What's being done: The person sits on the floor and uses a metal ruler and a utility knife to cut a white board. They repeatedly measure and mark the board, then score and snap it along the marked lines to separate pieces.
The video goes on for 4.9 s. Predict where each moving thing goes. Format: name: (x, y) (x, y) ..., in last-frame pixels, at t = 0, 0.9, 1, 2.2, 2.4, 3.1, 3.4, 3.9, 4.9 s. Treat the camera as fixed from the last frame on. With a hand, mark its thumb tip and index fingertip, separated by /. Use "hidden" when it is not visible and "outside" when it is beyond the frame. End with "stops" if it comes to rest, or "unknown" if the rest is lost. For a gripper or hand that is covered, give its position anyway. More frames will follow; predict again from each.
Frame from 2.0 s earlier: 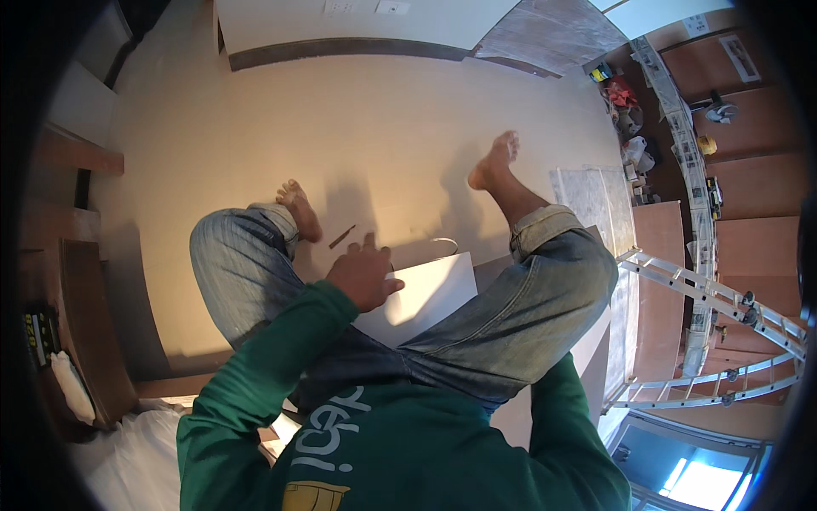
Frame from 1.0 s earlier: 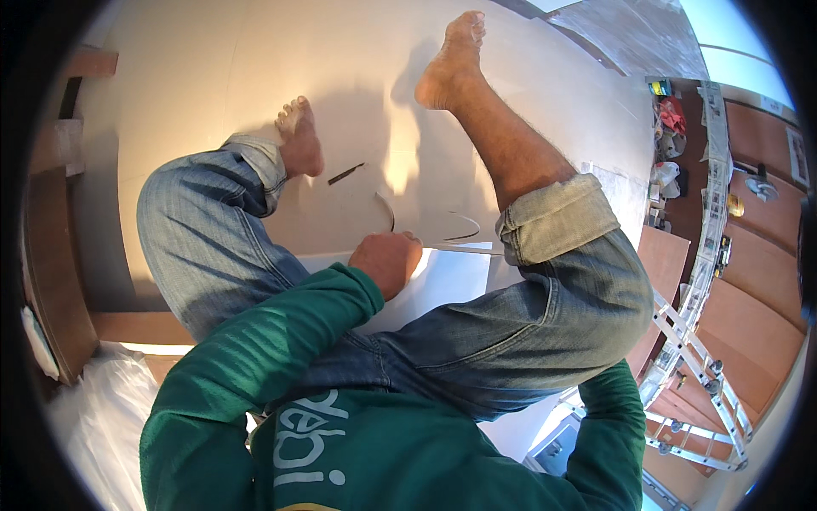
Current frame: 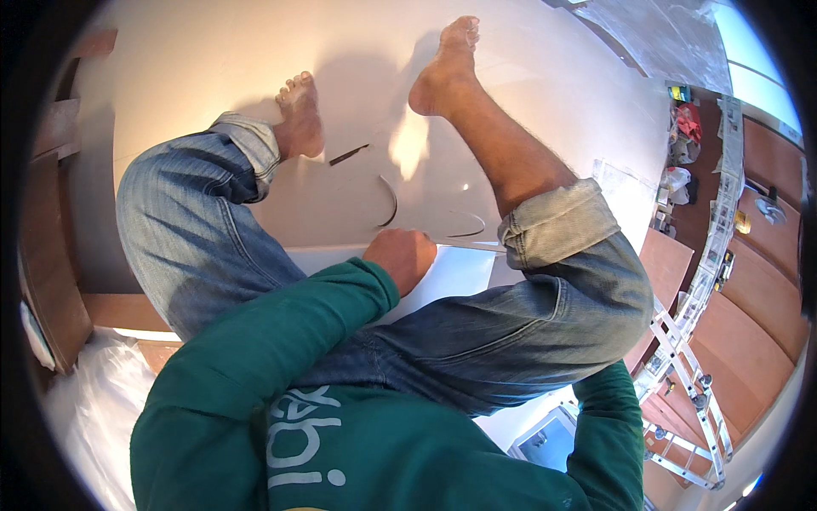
metal ruler: (467, 245) (484, 242) (485, 247) (539, 205) (435, 231) (427, 251) (433, 256) (435, 246) (444, 251)
white laminated board: (415, 291) (415, 291) (415, 291) (411, 277) (424, 275) stops
left hand: (417, 256)/(416, 252) (434, 247)/(437, 243) (434, 245)/(439, 239) (353, 253)/(352, 238) (351, 225)/(354, 211) (361, 262)/(370, 244) (363, 265)/(373, 244) (366, 257)/(380, 242) (374, 256)/(397, 244)
right hand: (443, 79)/(458, 33) (460, 52)/(478, 63) (478, 50)/(478, 68) (579, 248)/(578, 227) (523, 272)/(512, 250) (499, 262)/(482, 248) (501, 265)/(493, 258) stops

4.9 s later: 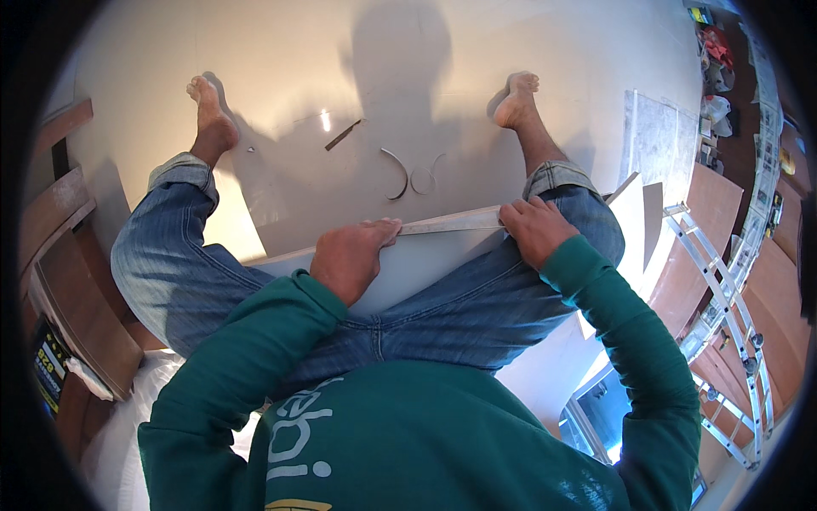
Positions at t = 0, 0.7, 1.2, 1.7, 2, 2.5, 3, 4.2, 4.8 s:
metal ruler: (448, 224) (454, 212) (466, 213) (464, 212) (475, 191) (523, 109) (363, 124) (348, 267) (356, 259)
white laminated board: (400, 267) (400, 267) (400, 267) (400, 267) (400, 267) (412, 259) (344, 285) stops
left hand: (372, 243)/(396, 225) (389, 231)/(401, 220) (403, 226)/(414, 220) (407, 224)/(411, 220) (425, 227)/(430, 192) (400, 233)/(408, 220) (365, 174)/(352, 165) (320, 307)/(292, 304) (321, 296)/(295, 296)
right hand: (513, 225)/(509, 220) (514, 218)/(512, 213) (525, 216)/(521, 213) (522, 212)/(516, 210) (528, 206)/(521, 203) (548, 145)/(525, 124) (373, 209)/(372, 175) (417, 234)/(404, 210) (436, 252)/(420, 215)

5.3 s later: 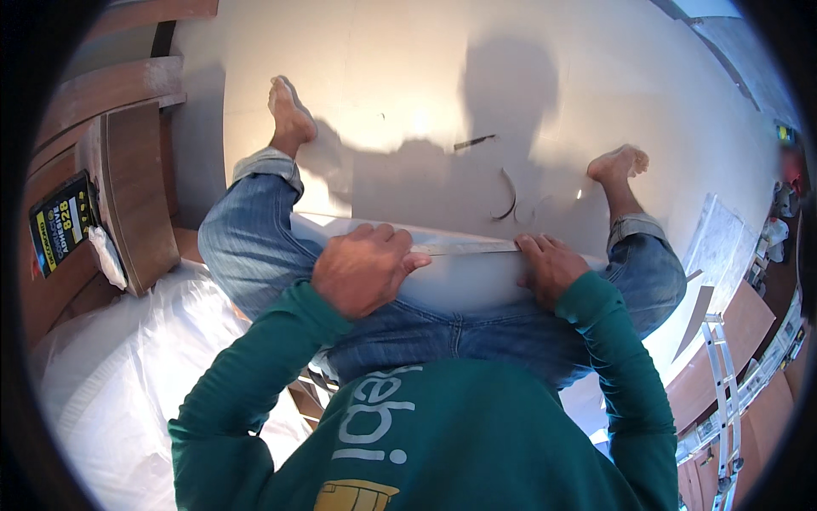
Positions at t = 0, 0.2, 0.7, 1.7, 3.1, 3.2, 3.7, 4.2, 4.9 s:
metal ruler: (457, 248) (443, 236) (418, 242) (412, 230) (387, 221) (384, 223) (375, 224) (370, 216) (354, 214)
left hand: (419, 253)/(397, 245) (403, 246)/(381, 240) (381, 251)/(355, 243) (372, 236)/(344, 234) (344, 224)/(324, 224) (342, 225)/(322, 227) (331, 221)/(314, 217) (325, 216)/(311, 219) (307, 216)/(296, 217)
right hand: (523, 277)/(524, 239) (511, 273)/(509, 234) (489, 280)/(491, 233) (477, 275)/(481, 233) (447, 271)/(458, 225) (445, 268)/(455, 227) (439, 264)/(447, 227) (428, 261)/(439, 224) (408, 255)/(420, 219)

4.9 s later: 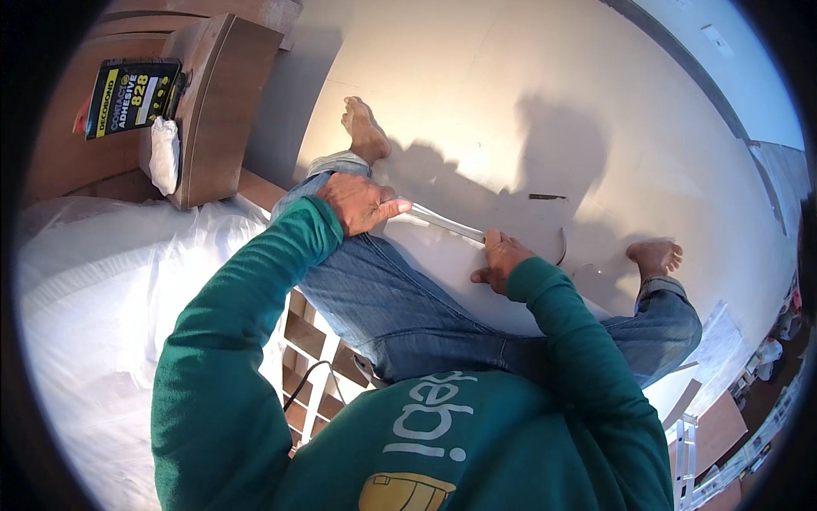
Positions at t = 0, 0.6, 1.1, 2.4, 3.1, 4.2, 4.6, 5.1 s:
metal ruler: (440, 224) (421, 213) (422, 208) (607, 126) (452, 222) (424, 223) (422, 218) (425, 214)
left hand: (406, 208)/(382, 205) (386, 195)/(365, 200) (387, 191)/(368, 193) (419, 237)/(443, 203) (370, 197)/(398, 159) (378, 212)/(373, 202) (379, 209)/(378, 198) (376, 205)/(379, 197)
right hand: (472, 276)/(490, 249) (452, 265)/(475, 234) (452, 264)/(474, 231) (604, 180)/(603, 206) (503, 246)/(497, 230) (449, 269)/(477, 242) (440, 268)/(475, 244) (439, 263)/(474, 244)

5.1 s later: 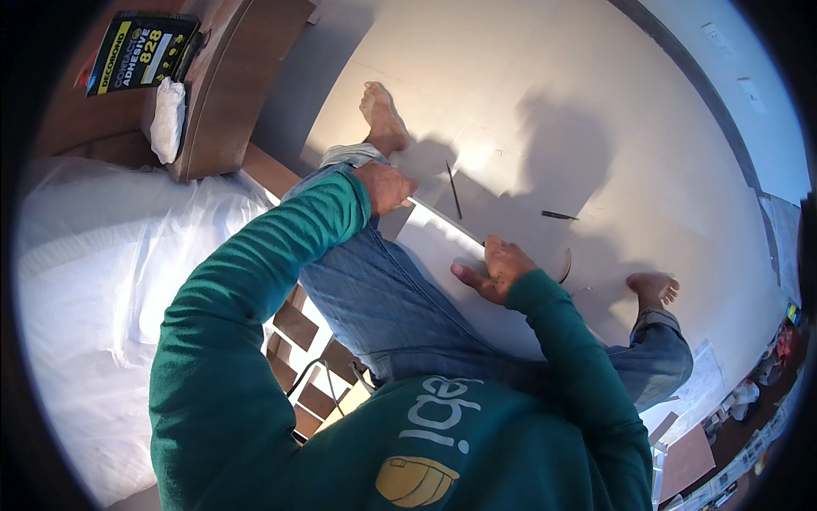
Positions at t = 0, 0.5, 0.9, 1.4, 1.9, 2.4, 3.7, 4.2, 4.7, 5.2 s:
metal ruler: (446, 220) (438, 220) (443, 217) (574, 155) (734, 284) (778, 320) (665, 240) hidden hidden (788, 273)
white laminated board: (485, 307) (485, 307) (485, 307) (485, 307) (485, 307) (471, 326) (448, 345) (448, 345) (448, 345) (422, 288)
left hand: (394, 201)/(399, 193) (382, 200)/(388, 192) (395, 193)/(394, 190) (463, 205)/(476, 165) (390, 176)/(390, 165) (382, 300)/(383, 280) (332, 313)/(332, 299) (748, 59)/(691, 24) unknown
right hand: (454, 273)/(490, 258) (460, 269)/(489, 256) (463, 256)/(491, 252) (569, 204)/(565, 233) (709, 308)/(686, 319) (751, 325)/(728, 340) (655, 240)/(650, 246) (791, 272)/(790, 268) (651, 367)/(643, 371) (578, 319)/(584, 332)

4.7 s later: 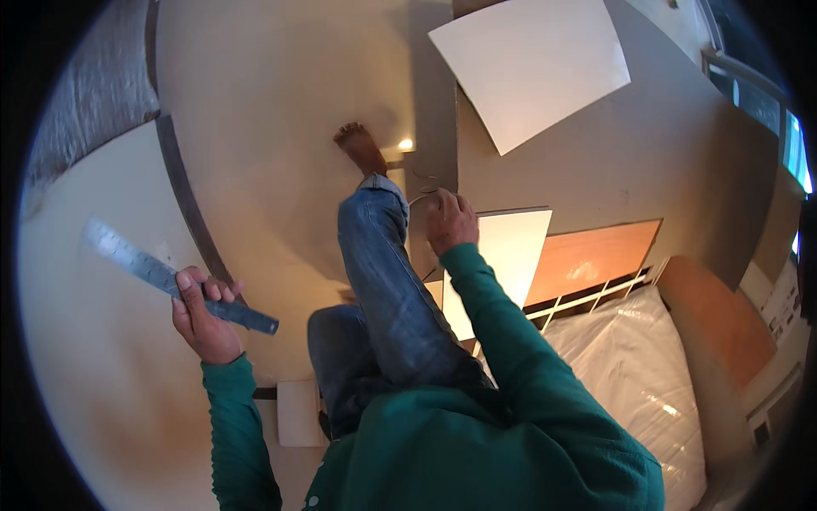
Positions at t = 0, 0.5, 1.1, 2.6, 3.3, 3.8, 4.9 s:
metal ruler: (176, 282) (197, 215) (308, 209) (420, 80) (390, 115) (369, 87) (460, 117)
white laminated board: (502, 263) (497, 273) (507, 268) (501, 283) (532, 297) (542, 324) (524, 323)
left hand: (180, 274)/(205, 274) (204, 215)/(211, 227) (298, 234)/(282, 242) (390, 91)/(385, 82) (367, 135)/(356, 126) (351, 103)/(339, 97) (428, 122)/(415, 111)
right hand: (431, 211)/(439, 194) (443, 226)/(448, 204) (510, 220)/(534, 227) (449, 289)/(438, 269) (479, 307)/(476, 296) (490, 301)/(486, 284) (485, 283)/(482, 270)

